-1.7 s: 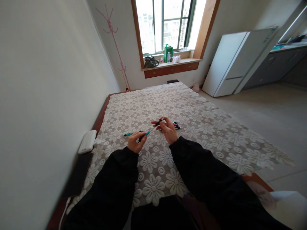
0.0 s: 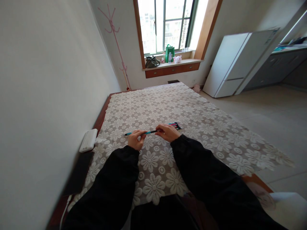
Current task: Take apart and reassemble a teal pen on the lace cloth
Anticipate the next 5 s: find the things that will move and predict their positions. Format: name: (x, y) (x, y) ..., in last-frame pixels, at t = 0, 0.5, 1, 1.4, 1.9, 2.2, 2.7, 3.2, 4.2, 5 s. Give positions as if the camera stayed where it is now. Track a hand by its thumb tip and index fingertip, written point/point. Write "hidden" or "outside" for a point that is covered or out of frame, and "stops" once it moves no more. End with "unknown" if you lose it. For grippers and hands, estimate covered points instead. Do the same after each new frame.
black pen grip with tip: (154, 132) (157, 133) (156, 130) (154, 133) (153, 133) (152, 133) (153, 132) (152, 134) (155, 134) (162, 127)
left hand: (145, 135)/(148, 133) (146, 135)/(149, 133) (142, 129)/(141, 129) (142, 131)/(142, 134) (140, 129)/(139, 136) (140, 129)/(138, 136) (139, 127)/(136, 137) (138, 128)/(136, 137) (136, 129)/(135, 139) (144, 134)/(144, 133)
right hand: (155, 132)/(158, 133) (154, 135)/(158, 136) (156, 131)/(159, 135) (154, 132)/(163, 138) (154, 134)/(159, 137) (153, 134)/(159, 140) (153, 134)/(157, 135) (153, 135)/(158, 140) (154, 135)/(157, 138) (163, 128)/(161, 127)

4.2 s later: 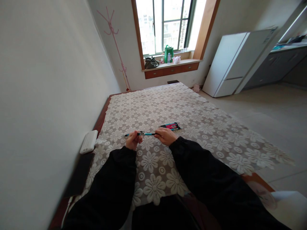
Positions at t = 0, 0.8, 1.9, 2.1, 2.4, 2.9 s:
teal pen barrel: (146, 134) hidden (169, 131) stops
black pen grip with tip: (154, 134) (161, 127) (164, 132) stops
left hand: (136, 130)/(135, 139) (143, 135)/(144, 133) (139, 134)/(141, 132) stops
right hand: (153, 136)/(156, 139) (162, 128)/(160, 128) (167, 133)/(164, 132) stops

